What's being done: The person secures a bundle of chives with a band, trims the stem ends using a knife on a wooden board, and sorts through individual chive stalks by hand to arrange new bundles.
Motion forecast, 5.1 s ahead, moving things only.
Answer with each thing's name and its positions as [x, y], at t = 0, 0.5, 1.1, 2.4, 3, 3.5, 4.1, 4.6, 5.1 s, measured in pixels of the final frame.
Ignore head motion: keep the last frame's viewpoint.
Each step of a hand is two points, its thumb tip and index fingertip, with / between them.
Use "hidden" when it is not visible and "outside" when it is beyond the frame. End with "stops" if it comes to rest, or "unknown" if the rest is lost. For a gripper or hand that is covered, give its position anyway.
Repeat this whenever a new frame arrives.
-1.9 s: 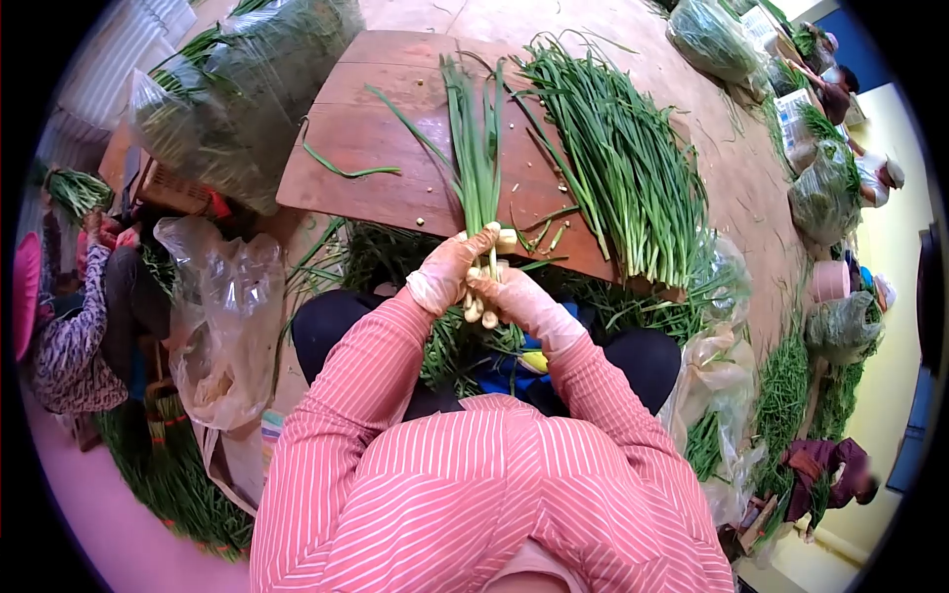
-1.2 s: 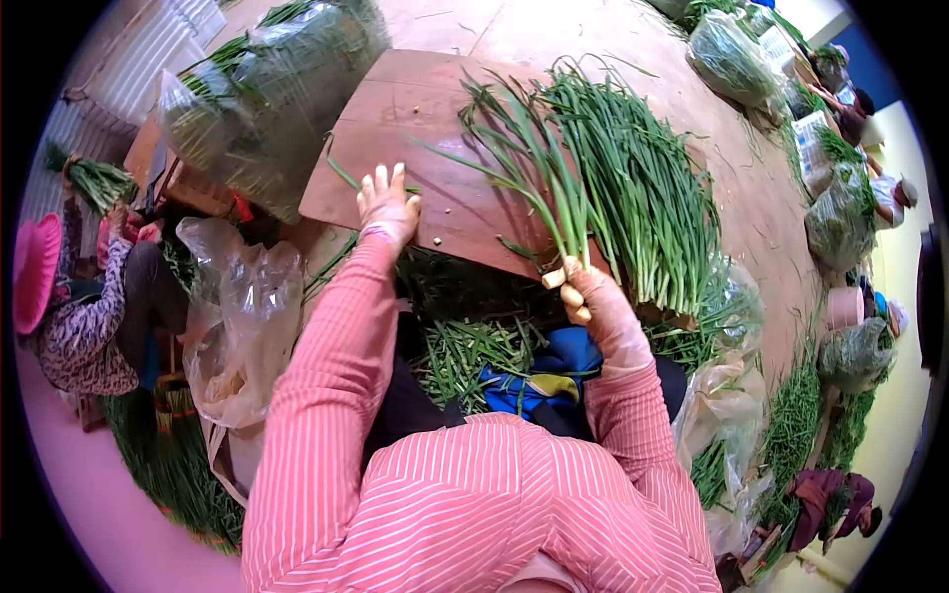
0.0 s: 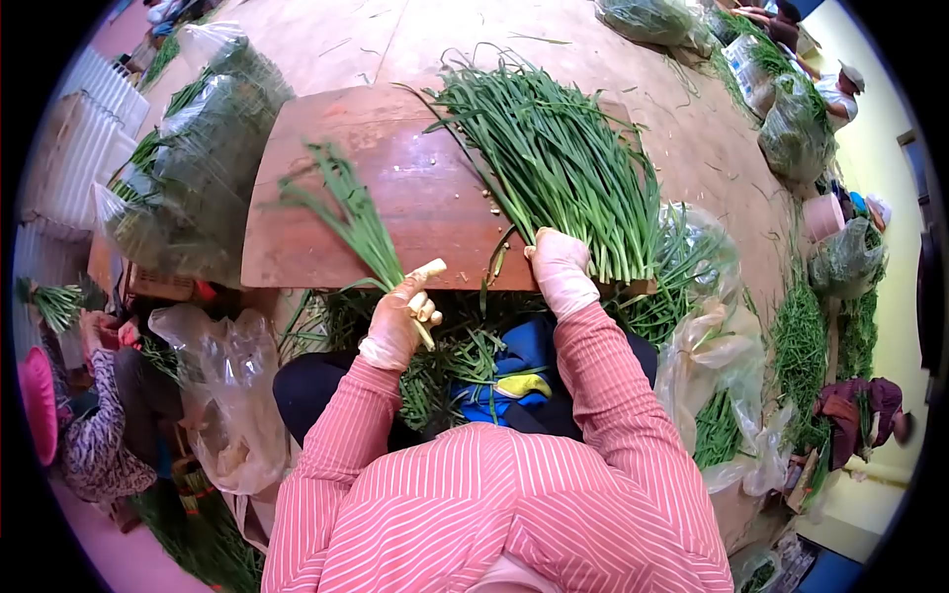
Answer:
bunch of green chives: [365, 234] [405, 231] [403, 234] [333, 145] [346, 176] stops
a few chive stalks: hidden hidden hidden hidden [468, 224] [473, 238] [663, 305] [696, 275] [665, 265]
left hand: [417, 268]/[440, 263] [437, 281]/[460, 279] [437, 285]/[462, 288] [331, 196]/[319, 200] [479, 264]/[488, 264] [482, 295]/[506, 287] [472, 293]/[492, 291] [465, 291]/[482, 292] [490, 297]/[494, 306]
right hand: [528, 249]/[544, 250] [461, 301]/[460, 321] [423, 329]/[432, 352] [547, 270]/[569, 271] [471, 318]/[496, 312] [479, 335]/[480, 337] [643, 363]/[644, 365] [687, 317]/[685, 322] [625, 290]/[626, 290]

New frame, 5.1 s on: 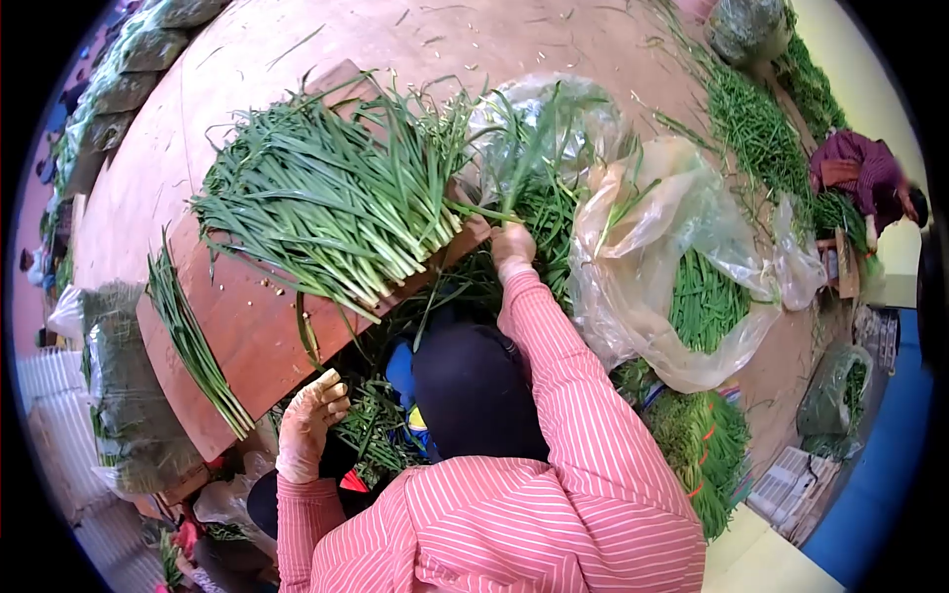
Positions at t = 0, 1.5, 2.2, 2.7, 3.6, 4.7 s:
a few chive stalks: [522, 166] [493, 257] hidden hidden hidden hidden
translucent plastic bag of chives: [667, 259] [667, 259] [713, 269] [690, 264] stops
left hand: [309, 387]/[332, 378] [343, 405]/[366, 387] [348, 387]/[366, 379] [349, 388]/[365, 382] [327, 407]/[348, 393] [257, 426]/[274, 414]
right hand: [494, 225]/[499, 223] [488, 329]/[503, 324] [654, 288]/[660, 276] [485, 311]/[480, 297] [470, 315]/[461, 287] [353, 314]/[374, 293]

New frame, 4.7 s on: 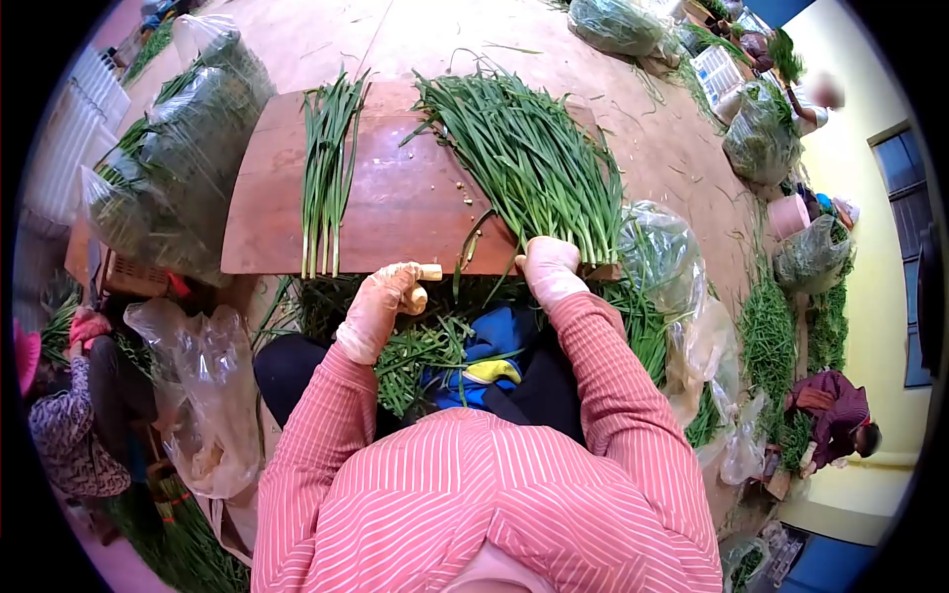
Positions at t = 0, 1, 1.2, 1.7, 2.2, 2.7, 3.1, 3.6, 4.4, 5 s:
bunch of green chives: hidden [411, 248] [355, 232] [382, 226] [382, 228] [394, 230] [382, 232] [378, 230] [260, 133] [316, 154]
left hand: [411, 268]/[430, 272] [430, 279]/[446, 277] [391, 244]/[420, 229] [411, 258]/[436, 259] [410, 259]/[427, 254] [426, 263]/[447, 256] [413, 255]/[431, 251] [410, 257]/[429, 254] [294, 172]/[295, 182] [350, 178]/[324, 154]
right hand: [515, 260]/[536, 259] [449, 323]/[469, 338] [507, 251]/[528, 260] [427, 333]/[442, 327] [444, 295]/[461, 304] [443, 302]/[439, 324] [454, 322]/[457, 305] [472, 334]/[490, 345] [481, 295]/[487, 298] [611, 224]/[650, 228]

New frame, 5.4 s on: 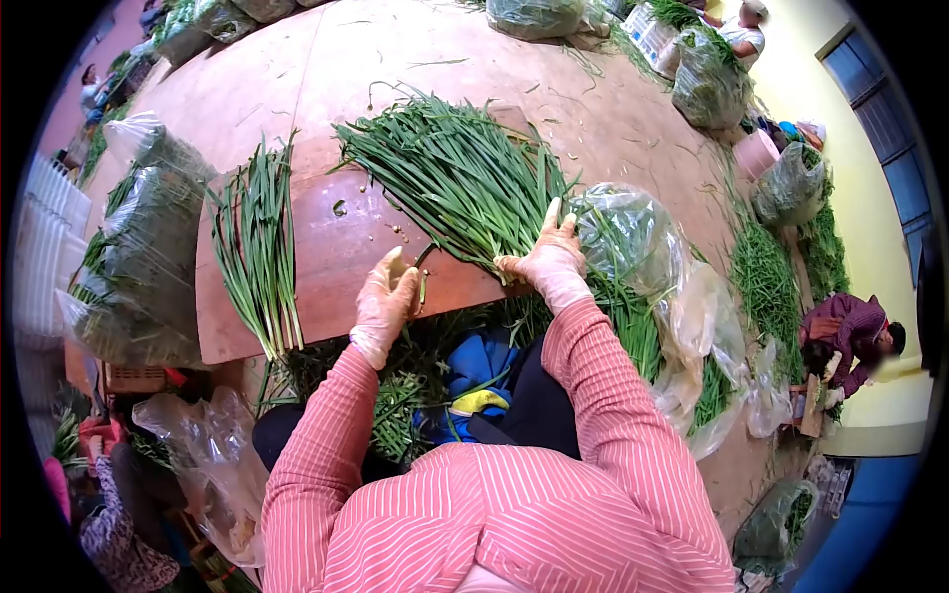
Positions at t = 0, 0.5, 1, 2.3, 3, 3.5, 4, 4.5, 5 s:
thick handful of chives: [489, 193] [483, 192] [391, 218] [395, 229] stops
bunch of green chives: hidden hidden hidden [256, 327] [327, 319] [308, 330] [317, 319] [314, 316] [328, 315]
single chive stalk: hidden hidden hidden hidden [347, 298] [500, 218] hidden hidden hidden
left hand: [412, 273]/[399, 251] [422, 281]/[417, 264] [384, 290]/[387, 282] [280, 330]/[298, 306] [358, 342]/[382, 330] [336, 335]/[363, 321] [350, 333]/[374, 321] [347, 328]/[372, 316] [372, 340]/[397, 327]
right hand: [502, 264]/[567, 198] [528, 251]/[568, 217] [421, 301]/[449, 225] [396, 356]/[426, 359] [378, 385]/[387, 385] [516, 270]/[507, 271] [548, 339]/[549, 338] [538, 282]/[546, 278] [403, 350]/[434, 354]

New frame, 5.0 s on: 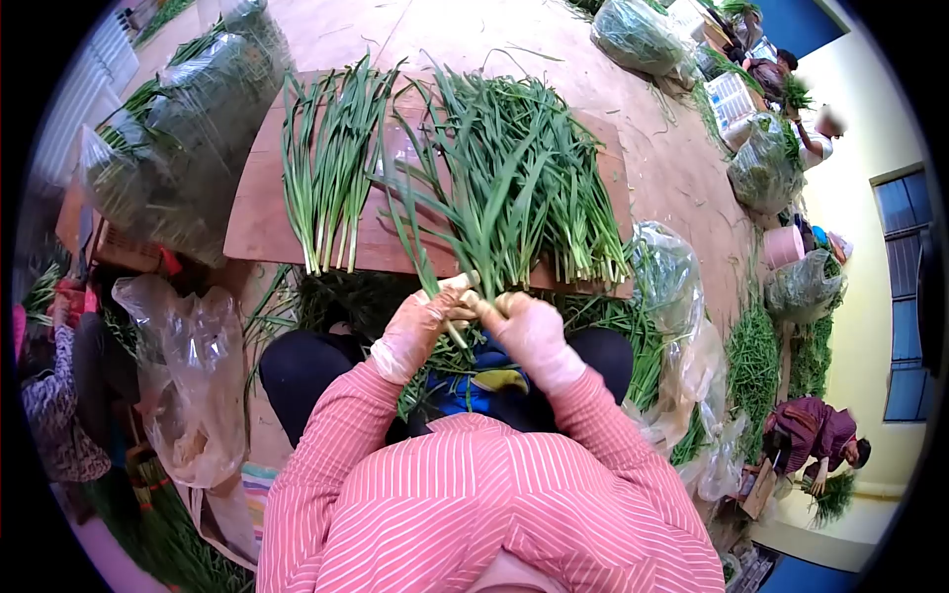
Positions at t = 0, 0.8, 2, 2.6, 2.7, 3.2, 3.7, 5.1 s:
bunch of green chives: [415, 245] [390, 238] [358, 331] [370, 321] [375, 317] [407, 313] [451, 315] [605, 301]
left hand: [459, 285]/[479, 281] [427, 266]/[451, 260] [379, 364]/[396, 347] [393, 359]/[407, 336] [405, 363]/[416, 340] [431, 364]/[440, 353] [464, 367]/[467, 359] [568, 322]/[571, 324]
right hand: [477, 305]/[501, 319] [517, 263]/[534, 273] [503, 245]/[521, 214] [477, 249]/[472, 240] [465, 264]/[463, 265] [467, 302]/[456, 304] [493, 349]/[490, 355] [634, 535]/[634, 536]

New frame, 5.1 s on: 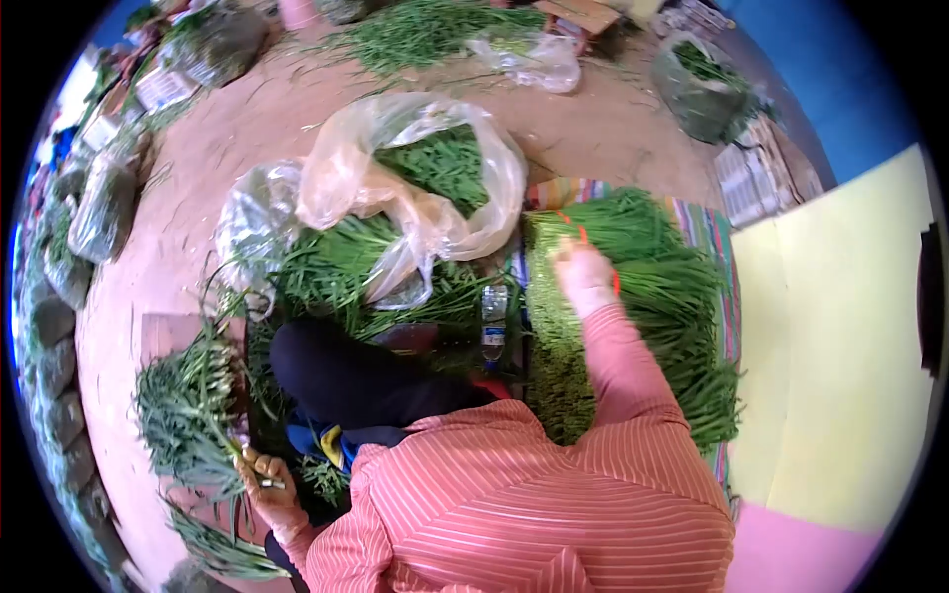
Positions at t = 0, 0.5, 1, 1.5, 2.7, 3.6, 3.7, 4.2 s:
bunch of green chives: [215, 423] [227, 476] [228, 522] [241, 540] [247, 544] [210, 577] [217, 563] [219, 566]
left hand: [234, 463]/[239, 450] [251, 475]/[251, 445] [245, 525]/[246, 497] [252, 528]/[249, 508] [248, 526]/[244, 514] [228, 572]/[231, 569] [235, 559]/[238, 563] [232, 543]/[222, 577]
right hand: [554, 256]/[563, 246] [276, 486]/[284, 475] [280, 519]/[288, 512] [270, 532]/[284, 512] [241, 478]/[259, 483] [261, 498]/[266, 484] [255, 491]/[262, 478] [245, 495]/[215, 469]

